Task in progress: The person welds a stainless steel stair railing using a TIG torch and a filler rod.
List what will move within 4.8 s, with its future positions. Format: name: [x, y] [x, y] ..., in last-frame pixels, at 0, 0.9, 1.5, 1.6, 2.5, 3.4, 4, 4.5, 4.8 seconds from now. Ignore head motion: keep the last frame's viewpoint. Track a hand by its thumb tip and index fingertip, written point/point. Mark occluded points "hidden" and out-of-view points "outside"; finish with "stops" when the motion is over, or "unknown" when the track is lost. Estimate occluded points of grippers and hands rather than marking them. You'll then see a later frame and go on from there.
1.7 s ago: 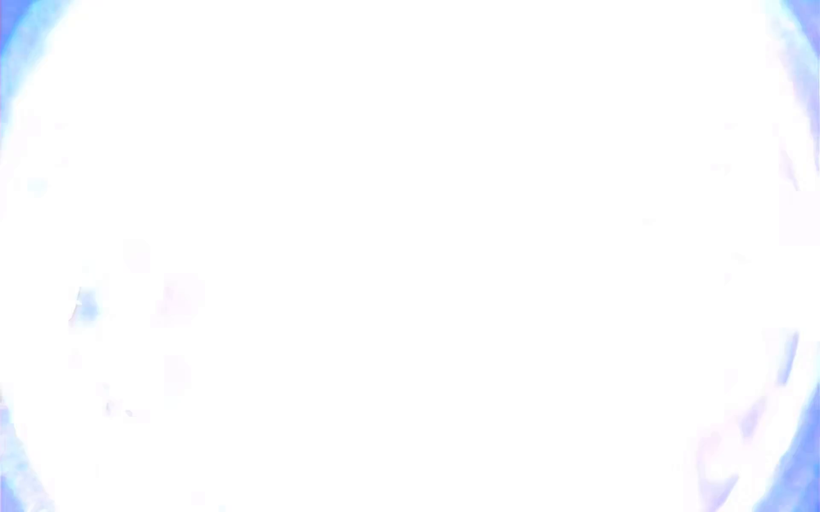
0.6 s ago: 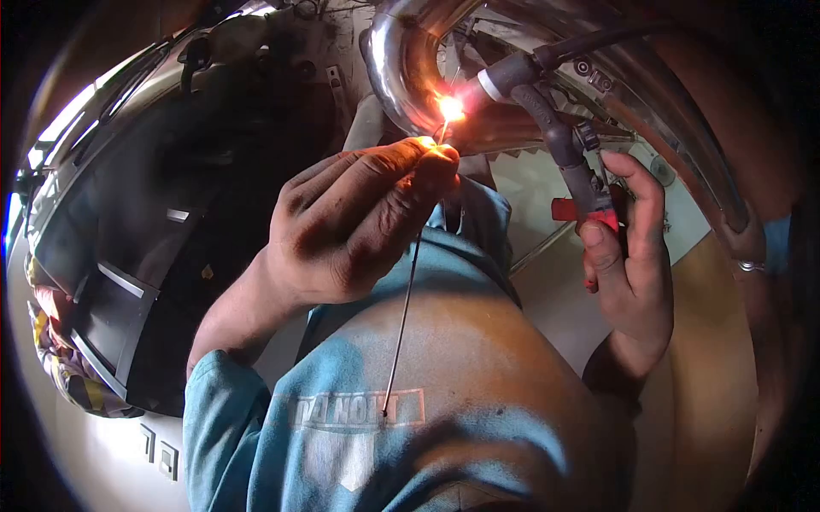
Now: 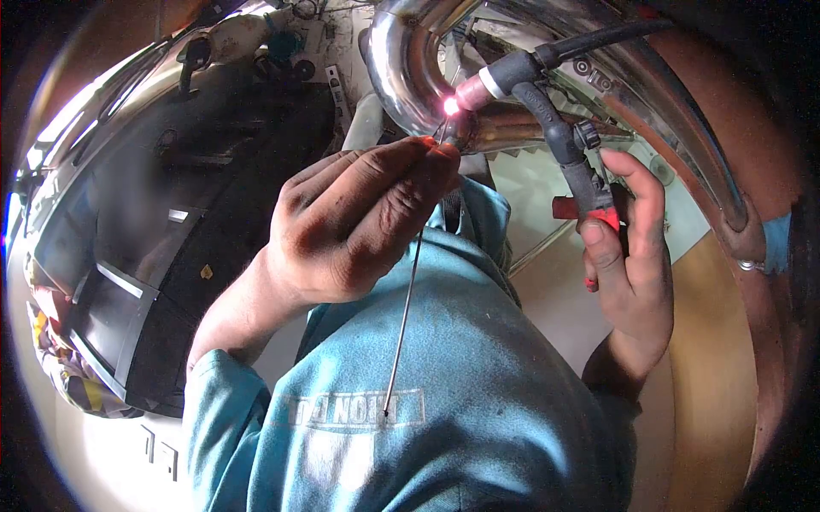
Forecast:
thin metal filler rod: [415, 265] [415, 263] [414, 264] [415, 264] [410, 267] [405, 260] [403, 256] stops
left hand: [424, 183]/[448, 162] [428, 192]/[448, 158] [425, 187]/[449, 161] [425, 190]/[449, 158] [423, 194]/[448, 160] [429, 184]/[452, 152] [403, 151]/[424, 130] [402, 101]/[413, 80] [417, 196]/[446, 173]

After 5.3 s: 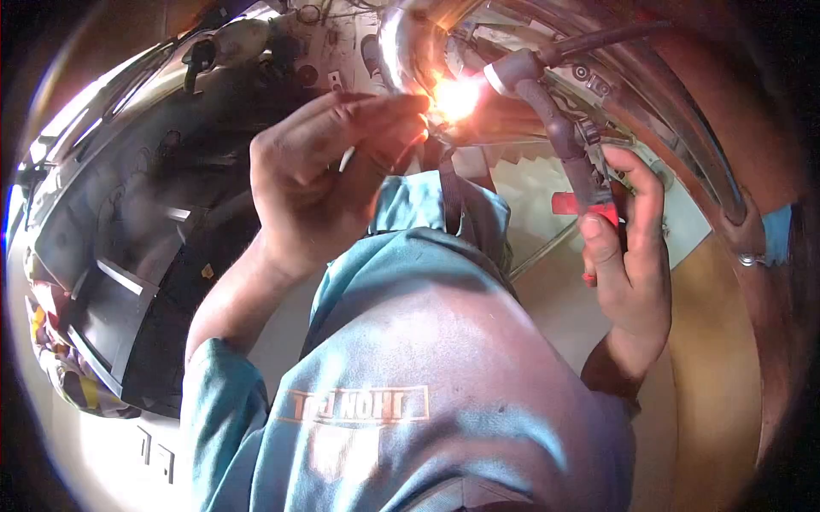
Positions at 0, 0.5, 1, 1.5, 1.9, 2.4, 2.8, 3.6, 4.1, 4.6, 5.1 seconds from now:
thin metal filler rod: [399, 239] [387, 241] [390, 244] [402, 238] [416, 237] [425, 240] [424, 239] [421, 236] [418, 235] [413, 238] [408, 237]
left hand: [408, 137]/[420, 107] [430, 169]/[462, 135] [420, 170]/[453, 141] [433, 168]/[461, 137] [442, 170]/[463, 140] [440, 166]/[466, 136] [433, 170]/[460, 139] [432, 168]/[458, 134] [433, 168]/[454, 137] [427, 175]/[449, 142] [428, 174]/[449, 144]

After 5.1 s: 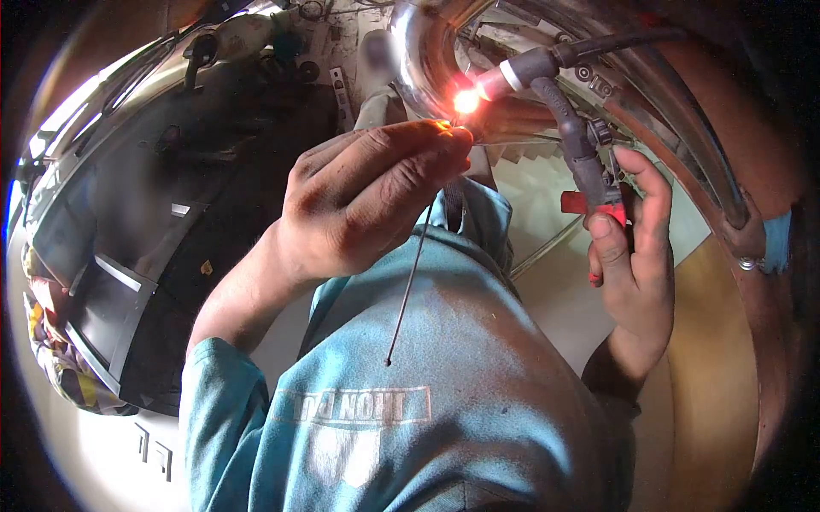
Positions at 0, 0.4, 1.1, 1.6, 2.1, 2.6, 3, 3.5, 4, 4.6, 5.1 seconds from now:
thin metal filler rod: [424, 236] [442, 235] [504, 292] [524, 235] [531, 237] [527, 229] [536, 270] [520, 230] [522, 228] [511, 263] [500, 294]
left hand: [444, 172]/[469, 143] [451, 165]/[489, 133] [440, 190]/[488, 154] [462, 206]/[507, 164] [472, 194]/[511, 157] [463, 202]/[507, 162] [459, 214]/[493, 178] [468, 196]/[498, 162] [457, 206]/[497, 176] [460, 196]/[502, 166] [455, 200]/[485, 178]

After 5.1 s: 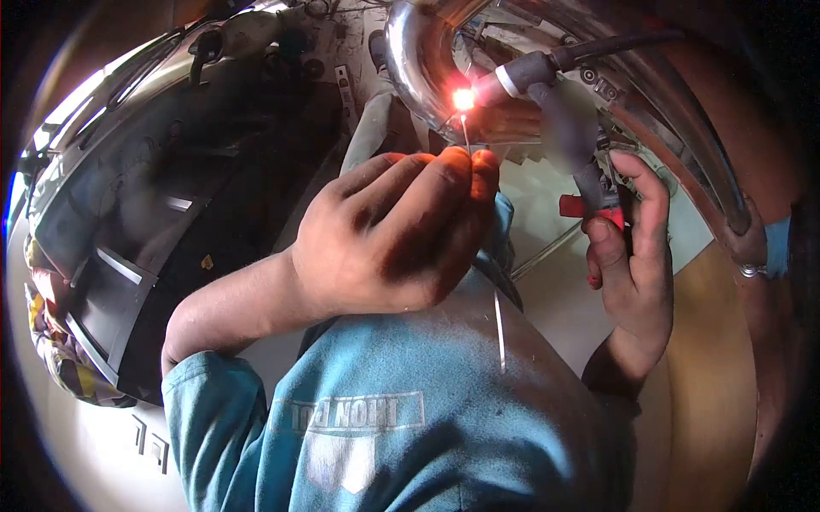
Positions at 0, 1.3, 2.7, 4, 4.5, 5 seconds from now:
TIG torch with red and black handle: [577, 151] [579, 154] [699, 315] [527, 342] [520, 363] [519, 357]
thin metal filler rod: [496, 294] [327, 284] hidden [351, 166] hidden hidden
left hand: [451, 197]/[481, 175] [377, 187]/[395, 163] [513, 306]/[554, 257] [378, 186]/[382, 174] [373, 188]/[377, 179] [399, 192]/[406, 176]
right hand: [598, 219]/[610, 159] [597, 223]/[612, 166] [650, 359]/[711, 331] [510, 366]/[538, 301] [462, 376]/[490, 338] [464, 380]/[556, 347]

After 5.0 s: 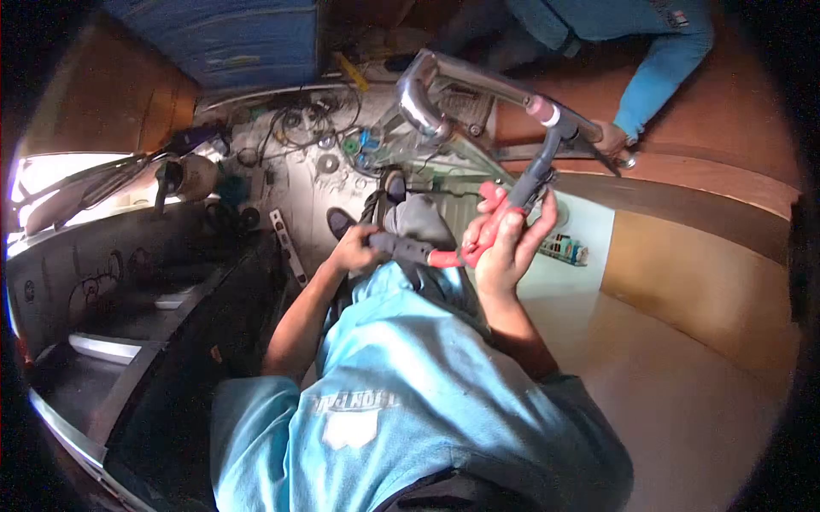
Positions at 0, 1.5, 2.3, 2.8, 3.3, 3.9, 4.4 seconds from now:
TIG torch with red and black handle: [528, 186] [496, 130] [498, 121] [489, 134] stops
left hand: [381, 253]/[381, 242] [458, 158]/[466, 144] [468, 155]/[470, 120] [472, 151]/[471, 124] [472, 149]/[470, 122] [471, 149]/[471, 123] [469, 154]/[468, 128]
right hand: [517, 210]/[539, 184] [514, 144]/[513, 134] [517, 127]/[515, 119] [511, 139]/[503, 133] [510, 149]/[501, 128] stops

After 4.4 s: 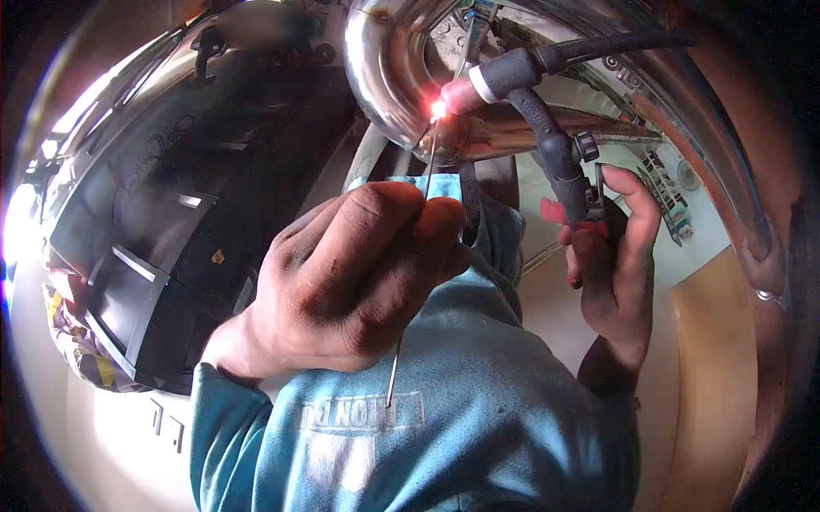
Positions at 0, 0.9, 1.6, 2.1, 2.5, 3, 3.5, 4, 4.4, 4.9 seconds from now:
TIG torch with red and black handle: [560, 161] [560, 168] [557, 170] [559, 172] [558, 175] [559, 175] [561, 177] [562, 172] [559, 175] [556, 179]
thin metal filler rod: [427, 195] [425, 201] [419, 203] [414, 207] [411, 206] [410, 205] [406, 215] [391, 226] [386, 231] [381, 236]
left hand: [425, 259]/[442, 215] [432, 254]/[451, 215] [416, 258]/[435, 218] [405, 269]/[435, 230] [402, 262]/[427, 231] [411, 266]/[425, 230] [410, 260]/[425, 227] [403, 274]/[410, 235] [405, 271]/[407, 236] [393, 286]/[393, 256]
right hand: [582, 228]/[605, 167] [579, 236]/[603, 173] [579, 237]/[605, 174] [583, 239]/[611, 167] [585, 243]/[608, 178] [578, 250]/[608, 176] [582, 245]/[608, 180] [583, 245]/[618, 174] [577, 257]/[613, 178] [573, 254]/[599, 191]

